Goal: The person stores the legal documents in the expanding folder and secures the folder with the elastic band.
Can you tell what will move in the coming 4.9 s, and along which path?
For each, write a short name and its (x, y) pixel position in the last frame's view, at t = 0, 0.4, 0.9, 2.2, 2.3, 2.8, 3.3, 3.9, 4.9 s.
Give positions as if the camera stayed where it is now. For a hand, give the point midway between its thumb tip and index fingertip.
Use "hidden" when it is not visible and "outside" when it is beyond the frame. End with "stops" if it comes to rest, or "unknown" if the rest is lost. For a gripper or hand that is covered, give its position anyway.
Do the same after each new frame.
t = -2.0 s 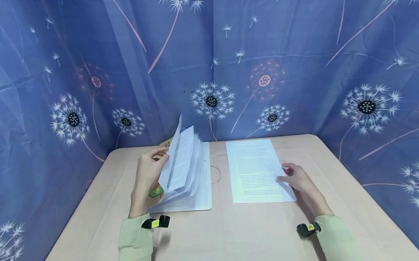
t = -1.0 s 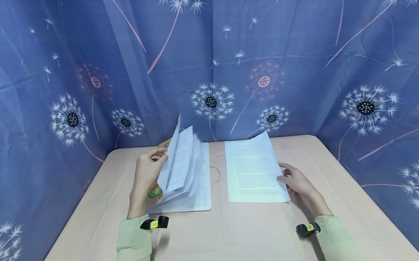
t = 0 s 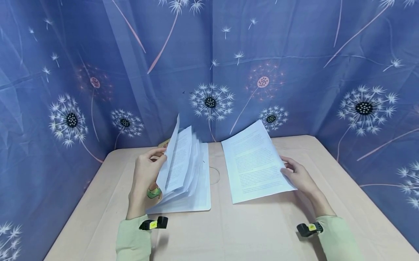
white printed document: (254, 162) (254, 160) (251, 158) (240, 157) (238, 158) (232, 160) (226, 162) (223, 159) (221, 159)
right hand: (283, 162) (283, 160) (281, 159) (268, 160) (266, 160) (260, 162) (254, 165) (252, 164) (250, 165)

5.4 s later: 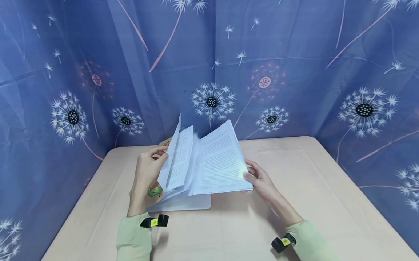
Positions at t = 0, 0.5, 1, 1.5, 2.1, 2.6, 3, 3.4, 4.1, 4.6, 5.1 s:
white printed document: (219, 161) (217, 157) (214, 160) (211, 162) (207, 163) (204, 167) (202, 169) (201, 170) (199, 172) hidden hidden
left hand: (169, 150) (169, 150) (170, 150) (170, 151) (171, 151) (170, 151) (170, 151) (170, 151) (171, 151) (172, 151) (178, 153)
right hand: (246, 167) (243, 159) (237, 161) (230, 163) (222, 165) (216, 168) (211, 169) (208, 170) (202, 173) (200, 176) (209, 174)

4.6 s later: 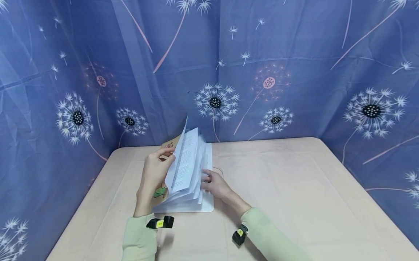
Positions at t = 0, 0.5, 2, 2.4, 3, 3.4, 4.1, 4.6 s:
left hand: (176, 152) (181, 154) (210, 182) (206, 188) (191, 178) unknown
right hand: (203, 177) (212, 175) (228, 176) (227, 177) (228, 175) (228, 172) (218, 170) (213, 170)

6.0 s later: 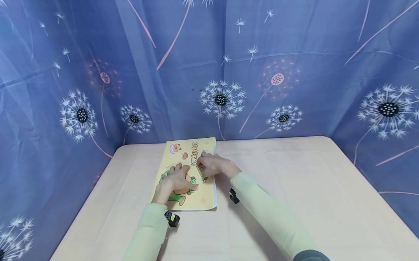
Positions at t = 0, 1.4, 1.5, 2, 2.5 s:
right hand: (202, 171) (205, 169) (208, 169) (216, 169) (220, 168)

